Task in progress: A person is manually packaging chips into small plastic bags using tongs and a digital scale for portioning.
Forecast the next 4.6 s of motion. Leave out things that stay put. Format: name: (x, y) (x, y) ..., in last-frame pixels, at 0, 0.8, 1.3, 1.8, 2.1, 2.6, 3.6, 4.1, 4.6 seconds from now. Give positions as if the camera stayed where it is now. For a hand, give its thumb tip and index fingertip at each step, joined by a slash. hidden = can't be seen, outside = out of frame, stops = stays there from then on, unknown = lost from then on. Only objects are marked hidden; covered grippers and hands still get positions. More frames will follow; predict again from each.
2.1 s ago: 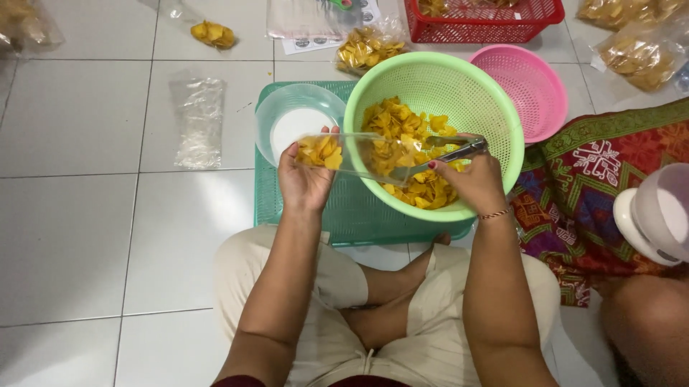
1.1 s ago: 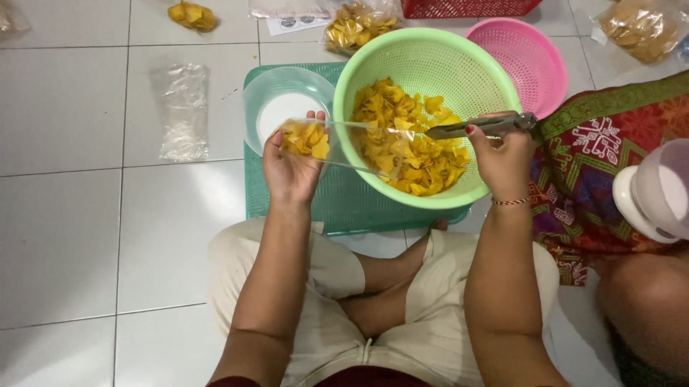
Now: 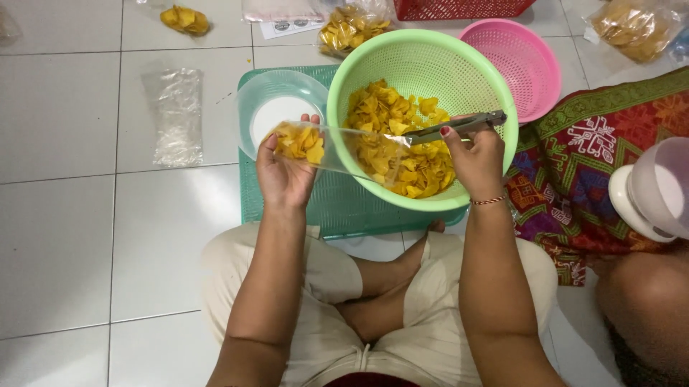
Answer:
metal tongs: (454, 128) (450, 129) (502, 121) (574, 148) (499, 166) (569, 148) (636, 166) (575, 183) (352, 234)
small plastic bag of chips: (326, 148) (328, 148) (321, 145) (321, 146) (324, 147) (312, 152) (307, 154) (313, 150) (306, 154)
left hand: (271, 135)/(289, 120) (272, 135)/(290, 120) (269, 133)/(284, 118) (271, 138)/(283, 120) (275, 139)/(287, 121) (275, 137)/(292, 121) (288, 148)/(295, 139) (218, 187)/(192, 168) (245, 218)/(219, 197)
right hand: (449, 130)/(452, 122) (439, 134)/(445, 124) (496, 116)/(501, 110) (575, 147)/(602, 131) (472, 169)/(500, 148) (586, 166)/(613, 129) (669, 193)/outside (560, 203)/(600, 153) (333, 266)/(339, 219)

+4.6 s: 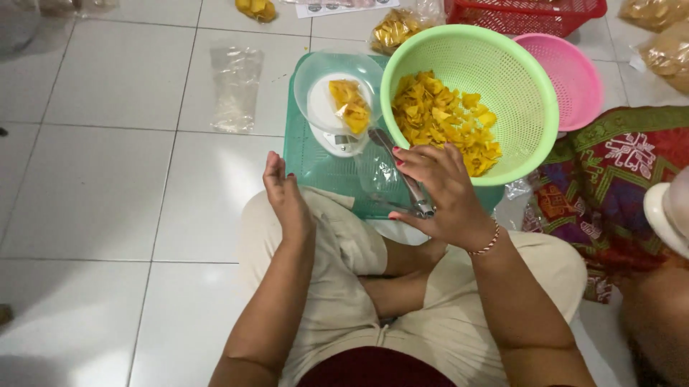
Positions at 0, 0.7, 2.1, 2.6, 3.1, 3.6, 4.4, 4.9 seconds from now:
metal tongs: (405, 183) (616, 54) (592, 149) (534, 180) (562, 160) (589, 155) (537, 173) (479, 201)
small plastic bag of chips: (357, 124) (435, 21) hidden hidden hidden hidden hidden hidden
empty clear plastic bag: hidden hidden (524, 181) (517, 183) (535, 171) (558, 159) (466, 124) (401, 109)
left hand: (293, 178)/(274, 155) (295, 179)/(286, 153) (318, 171)/(310, 151) (316, 173)/(308, 151) (315, 172)/(308, 147) (316, 172)/(308, 151) (451, 145)/(452, 143) (410, 151)/(413, 149)
right hand: (383, 213)/(396, 166) (670, 90)/(644, 41) (585, 145)/(589, 144) (521, 182)/(524, 178) (559, 169)/(561, 170) (570, 164)/(569, 160) (530, 156)/(515, 134) (459, 197)/(448, 185)

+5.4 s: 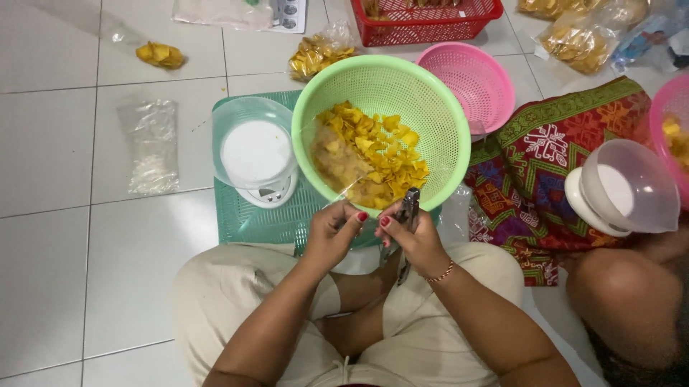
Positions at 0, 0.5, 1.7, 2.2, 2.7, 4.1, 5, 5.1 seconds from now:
metal tongs: (405, 226) (404, 219) (393, 239) (407, 239) (404, 239) (430, 221) (398, 228) (398, 229)
empty clear plastic bag: (344, 172) (343, 172) (349, 183) (353, 184) (372, 178) (366, 178) (376, 187) (376, 185)
left hand: (366, 216)/(362, 225) (374, 226)/(368, 205) (368, 222)/(359, 238) (380, 230)/(377, 232) (375, 230)/(388, 222) (383, 236)/(371, 240) (362, 225)/(348, 183) (358, 228)/(367, 195)
right hand: (385, 219)/(382, 218) (386, 219)/(383, 219) (378, 232)/(382, 224) (387, 229)/(388, 226) (375, 248)/(386, 222) (404, 220)/(404, 222) (376, 242)/(373, 208) (376, 240)/(372, 209)

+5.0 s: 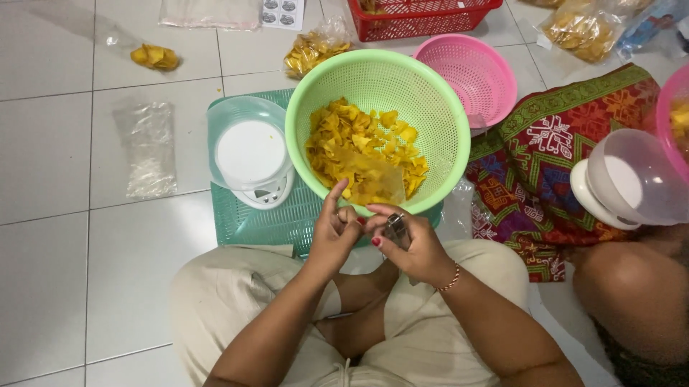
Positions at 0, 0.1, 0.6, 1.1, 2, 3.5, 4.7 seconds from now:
metal tongs: (395, 227) (395, 227) (407, 224) (397, 235) (406, 229) (410, 236) (417, 234)
empty clear plastic bag: (371, 185) (371, 183) (360, 188) (356, 195) (365, 181) (373, 199) (320, 202)
left hand: (359, 224)/(345, 181) (355, 227)/(363, 193) (367, 223)/(364, 227) (372, 232)/(355, 239) (380, 233)/(368, 235) (364, 224)/(365, 224) (329, 219)/(328, 239)
right hand: (373, 241)/(369, 207) (373, 240)/(368, 207) (374, 239)/(379, 212) (365, 250)/(374, 225) (387, 226)/(379, 222) (385, 226)/(389, 229) (400, 211)/(401, 206)

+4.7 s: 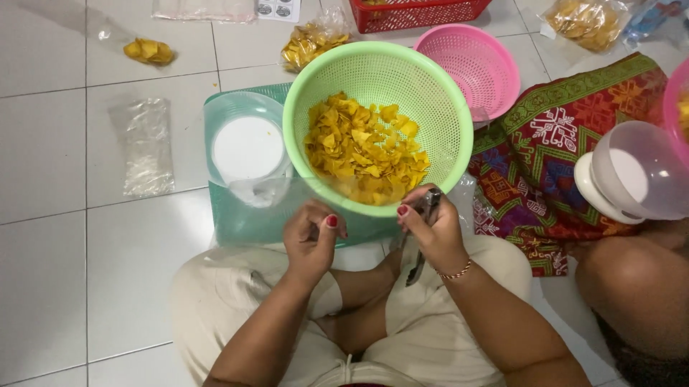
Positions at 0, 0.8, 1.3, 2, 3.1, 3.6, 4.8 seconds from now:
metal tongs: (421, 231) (419, 238) (418, 241) (421, 250) (410, 263) (406, 288) outside
empty clear plastic bag: (323, 199) (274, 204) (276, 188) (297, 201) (301, 181) (282, 214) (201, 212)
left hand: (332, 216)/(331, 236) (305, 216)/(331, 219) (344, 212)/(365, 197) (357, 230)/(334, 170) (336, 216)/(321, 166) (314, 244)/(301, 177) (197, 206)/(191, 189)
right hand: (404, 207)/(405, 203) (409, 226)/(386, 196) (405, 228)/(383, 193) (406, 249)/(374, 198) (403, 249)/(361, 201) (404, 259)/(357, 214) outside

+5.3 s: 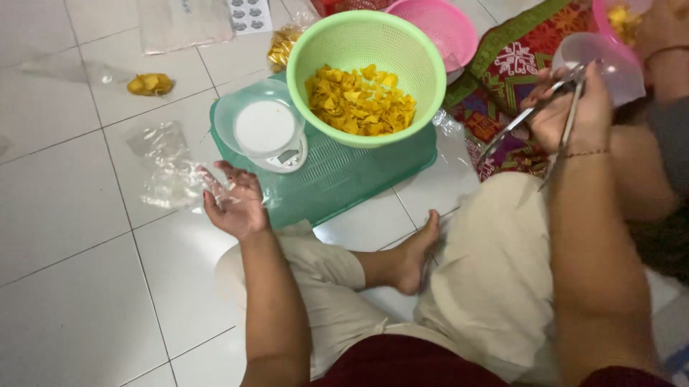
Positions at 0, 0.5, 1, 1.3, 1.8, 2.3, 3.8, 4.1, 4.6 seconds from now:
metal tongs: (544, 113) (446, 141) (439, 134) (485, 83) (339, 55) (346, 66) (363, 60) (375, 56) (422, 84)
empty clear plastic bag: (205, 188) (235, 184) (235, 192) (217, 185) (261, 161) (263, 148) (248, 141) (272, 148) (293, 134)
left hand: (209, 193)/(202, 173) (216, 188)/(214, 182) (223, 187)/(222, 189) (211, 188)/(214, 175) (233, 161)/(241, 136) (241, 150)/(251, 124) (248, 152)/(261, 131) (257, 144)/(268, 129) (268, 119)/(283, 106)
right hand: (592, 62)/(565, 69) (463, 103)/(455, 111) (448, 105)/(443, 112) (494, 31)/(482, 43) (343, 5)/(335, 19) (337, 87)/(334, 53) (353, 75)/(359, 60) (363, 68)/(369, 56) (404, 107)/(419, 77)

